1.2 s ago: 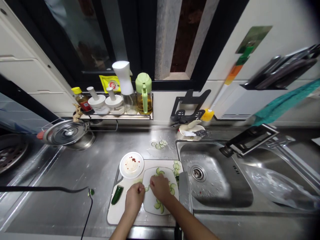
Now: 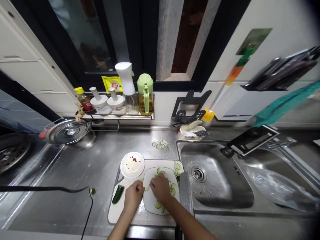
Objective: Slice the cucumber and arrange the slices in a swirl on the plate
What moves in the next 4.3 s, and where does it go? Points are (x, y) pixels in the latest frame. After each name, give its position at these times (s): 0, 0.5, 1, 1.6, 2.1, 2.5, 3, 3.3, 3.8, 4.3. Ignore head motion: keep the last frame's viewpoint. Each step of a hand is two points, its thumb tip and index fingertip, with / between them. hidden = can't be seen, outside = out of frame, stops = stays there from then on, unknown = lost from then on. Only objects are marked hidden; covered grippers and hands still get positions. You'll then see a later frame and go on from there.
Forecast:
half-moon cucumber slice: hidden (136, 187) (137, 187) (141, 191) (144, 189) (149, 188) (150, 187) (150, 187) stops
left hand: (141, 187)/(142, 188) (132, 189)/(133, 188) (135, 188)/(136, 188) (143, 190)/(142, 191) (144, 186)/(143, 188) (149, 186)/(148, 186) (147, 183)/(148, 185) (146, 182)/(147, 186) (145, 183)/(147, 183) (142, 174)/(143, 179)
right hand: (152, 182)/(152, 186) (156, 185)/(155, 189) (155, 188)/(153, 191) (145, 188)/(144, 190) (148, 190)/(147, 194) (155, 195)/(152, 194) (156, 189)/(152, 192) (156, 189)/(152, 191) (155, 189)/(151, 192) (156, 189)/(154, 193)

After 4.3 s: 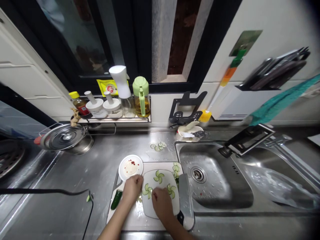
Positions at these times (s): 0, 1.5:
left hand: (140, 178)/(142, 182) (142, 185)/(144, 188)

